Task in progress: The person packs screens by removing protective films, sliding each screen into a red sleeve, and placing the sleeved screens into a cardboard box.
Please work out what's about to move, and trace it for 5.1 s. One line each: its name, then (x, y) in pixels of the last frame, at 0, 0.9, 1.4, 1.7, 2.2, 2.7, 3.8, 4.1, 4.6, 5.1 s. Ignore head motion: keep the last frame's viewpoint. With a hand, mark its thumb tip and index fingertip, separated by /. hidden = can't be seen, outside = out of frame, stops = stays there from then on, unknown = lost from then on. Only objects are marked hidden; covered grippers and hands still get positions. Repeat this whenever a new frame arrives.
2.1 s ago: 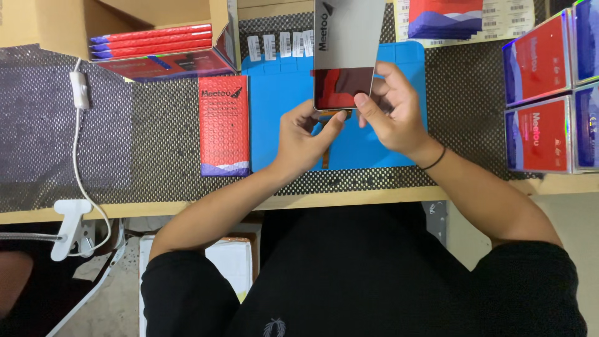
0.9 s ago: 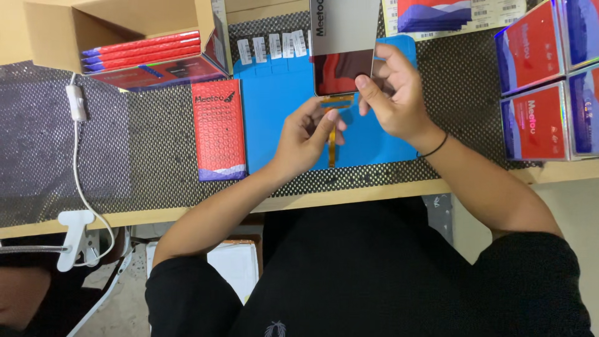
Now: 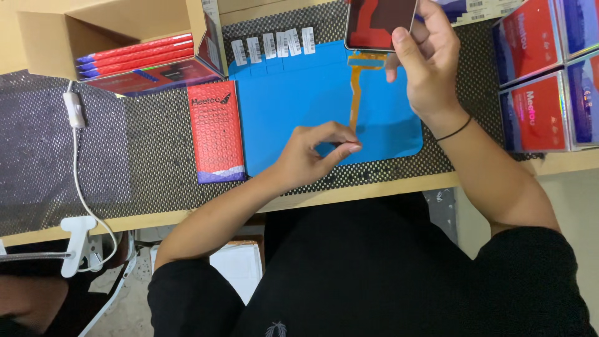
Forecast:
phone screen with orange flex cable: (379, 17) (356, 27) (349, 30) (346, 30) (331, 59) (321, 121) (307, 45) (324, 43) (350, 78) (344, 80)
clear printed protective film: hidden hidden hidden hidden hidden hidden (307, 45) (324, 43) (350, 78) (342, 84)
left hand: (356, 150)/(359, 143) (349, 150)/(346, 134) (346, 146)/(344, 134) (347, 150)/(344, 136) (329, 120)/(343, 120) (324, 141)/(324, 127) (254, 78)/(255, 76) (281, 79)/(275, 76) (341, 129)/(337, 97) (345, 130)/(340, 87)
right hand: (398, 30)/(398, 3) (371, 54)/(371, 30) (365, 60)/(365, 35) (362, 62)/(362, 37) (355, 96)/(337, 77) (344, 116)/(326, 147) (348, 78)/(365, 36) (390, 35)/(387, 22) (396, 33)/(395, 23) (358, 59)/(359, 55)

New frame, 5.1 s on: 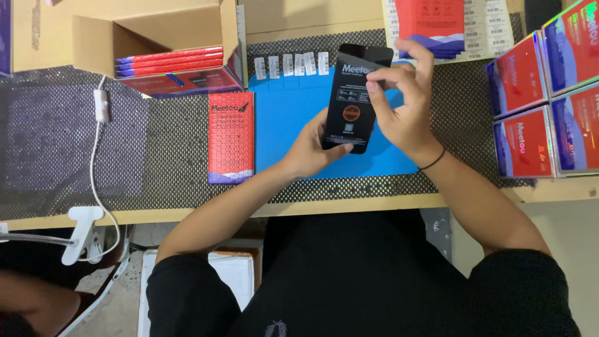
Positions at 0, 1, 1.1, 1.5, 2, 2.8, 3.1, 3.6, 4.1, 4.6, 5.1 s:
phone screen with orange flex cable: (356, 99) (329, 57) (328, 56) (326, 56) (320, 55) (325, 53) (328, 54) (331, 57) (342, 61) stops
clear printed protective film: (355, 101) (373, 89) (374, 89) (377, 88) (361, 95) (318, 152) (318, 160) (315, 158) (320, 162) stops
left hand: (353, 144)/(351, 106) (337, 120)/(320, 75) (338, 120)/(319, 74) (337, 125)/(311, 68) (332, 118)/(309, 68) (329, 117)/(300, 67) (334, 118)/(304, 65) (334, 118)/(308, 67) (342, 125)/(322, 72) stops
right hand: (371, 81)/(372, 77) (435, 61)/(431, 56) (437, 61)/(433, 55) (442, 59)/(441, 53) (421, 88)/(416, 94) (317, 202)/(313, 206) (315, 208)/(312, 211) stops

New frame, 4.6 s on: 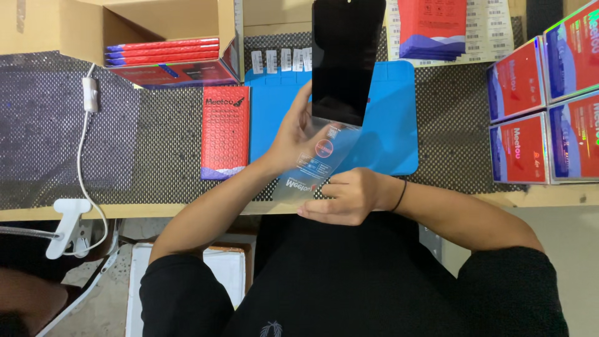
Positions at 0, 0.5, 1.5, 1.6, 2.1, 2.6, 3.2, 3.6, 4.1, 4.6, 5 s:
phone screen with orange flex cable: (344, 60) (341, 57) (335, 62) (340, 64) (356, 74) (353, 78) (346, 78) (347, 80) (354, 85) (360, 78) (364, 82)
clear printed protective film: (317, 161) (317, 160) (378, 127) (375, 122) (371, 110) (360, 93) (354, 91) (360, 95) (356, 92) (364, 89) (370, 94)
left hand: (338, 125)/(325, 72) (337, 124)/(322, 71) (336, 126)/(310, 70) (335, 128)/(317, 70) (345, 134)/(335, 83) (343, 134)/(333, 86) (339, 130)/(329, 85) (340, 130)/(331, 86) (338, 131)/(337, 93) (330, 123)/(332, 85) (332, 123)/(337, 89)
right hand: (307, 209)/(304, 212) (309, 207)/(305, 211) (449, 113)/(446, 109) (443, 112)/(440, 109) (440, 88)/(430, 88) (419, 71)/(414, 70) (408, 71)/(406, 70) (416, 67)/(412, 66) (404, 65)/(402, 64) (425, 57)/(422, 57) (426, 58)/(424, 57)

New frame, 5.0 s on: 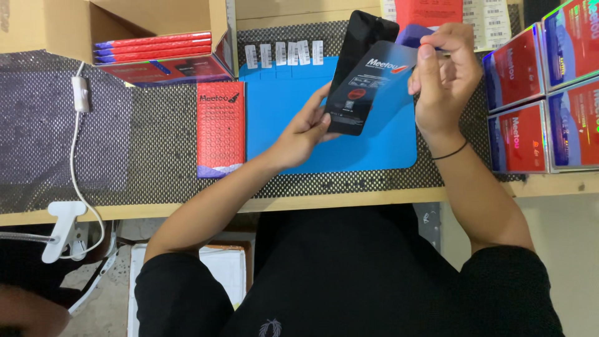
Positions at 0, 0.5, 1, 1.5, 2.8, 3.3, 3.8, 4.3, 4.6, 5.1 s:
phone screen with orange flex cable: (361, 73) (363, 80) (367, 90) (368, 86) (364, 87) (364, 86) (363, 86) (362, 80) (353, 74) (367, 84)
clear printed protective film: (368, 85) (365, 88) (366, 95) (369, 87) (366, 87) (365, 86) (365, 86) (362, 80) (353, 74) (367, 84)
left hand: (330, 116)/(334, 82) (336, 124)/(337, 85) (338, 125)/(346, 92) (336, 123)/(341, 89) (335, 121)/(341, 90) (335, 122)/(344, 89) (336, 123)/(343, 90) (333, 118)/(340, 85) (329, 114)/(332, 84) (335, 120)/(341, 89)
right hand: (425, 46)/(423, 45) (420, 52)/(417, 52) (415, 60)/(411, 61) (419, 43)/(414, 45) (410, 39)/(405, 38) (409, 39)/(405, 41) (409, 38)/(405, 39) (417, 37)/(412, 22) (370, 69)/(367, 65) (389, 58)/(392, 77)

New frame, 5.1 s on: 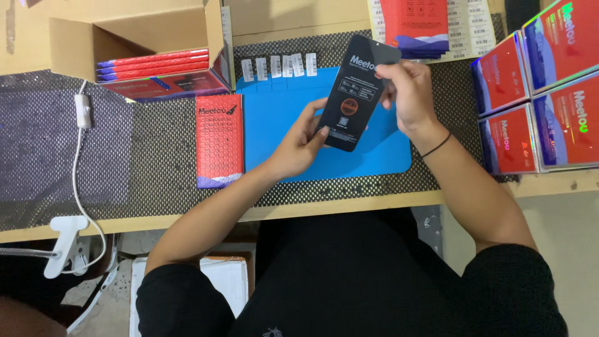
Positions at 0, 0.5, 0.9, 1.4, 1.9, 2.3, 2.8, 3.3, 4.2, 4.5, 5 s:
phone screen with orange flex cable: (358, 93) (352, 88) (346, 95) (331, 117) (341, 100) (332, 110) (330, 116) (335, 108) (342, 100) (343, 99) (324, 101)
clear printed protective film: (358, 93) (352, 88) (346, 95) (331, 117) (341, 100) (332, 110) (330, 116) (335, 108) (342, 100) (343, 99) hidden
left hand: (329, 128)/(334, 98) (325, 126)/(329, 96) (331, 130)/(329, 111) (315, 103)/(322, 105) (312, 108)/(301, 81) (315, 103)/(316, 93) (309, 102)/(318, 110) (316, 111)/(308, 94) (320, 117)/(304, 85) (360, 163)/(328, 91) (334, 138)/(325, 93)
right hand: (378, 68)/(382, 85) (410, 49)/(369, 72) (353, 92)/(347, 87) (338, 116)/(334, 108) (349, 97)/(346, 79) (341, 111)/(339, 87) (339, 115)/(335, 92) (347, 107)/(345, 86) (353, 100)/(353, 80) (349, 103)/(353, 84) (373, 112)/(347, 81)

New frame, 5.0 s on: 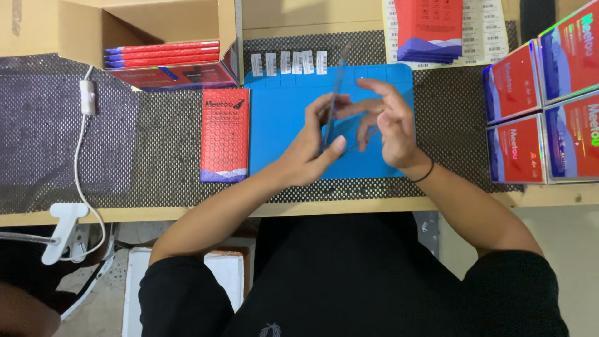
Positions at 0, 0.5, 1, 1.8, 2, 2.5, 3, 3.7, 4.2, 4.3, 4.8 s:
phone screen with orange flex cable: (335, 101) (311, 74) (292, 55) (304, 64) (310, 68) (337, 88) (339, 88) (346, 96) (342, 96) (344, 99) (343, 91)
white barcode sticker: (321, 62) hidden hidden (339, 60) (346, 51) (352, 96) (339, 91) (345, 99) (340, 100) (344, 101) (341, 94)
left hand: (343, 139)/(336, 93) (310, 99)/(305, 70) (320, 102)/(283, 49) (320, 105)/(293, 62) (323, 108)/(300, 66) (336, 128)/(331, 83) (335, 127)/(329, 88) (345, 135)/(339, 95) (345, 137)/(340, 97) (345, 138)/(342, 101) (340, 136)/(342, 95)
right hand: (385, 115)/(359, 81) (377, 80)/(366, 80) (336, 92)/(334, 71) (340, 56)/(345, 56) (351, 46)/(356, 46) (342, 90)/(353, 84) (339, 87)/(370, 78) (332, 109)/(352, 78) (353, 89)/(345, 88) (337, 92)/(349, 94) (353, 92)/(347, 90)

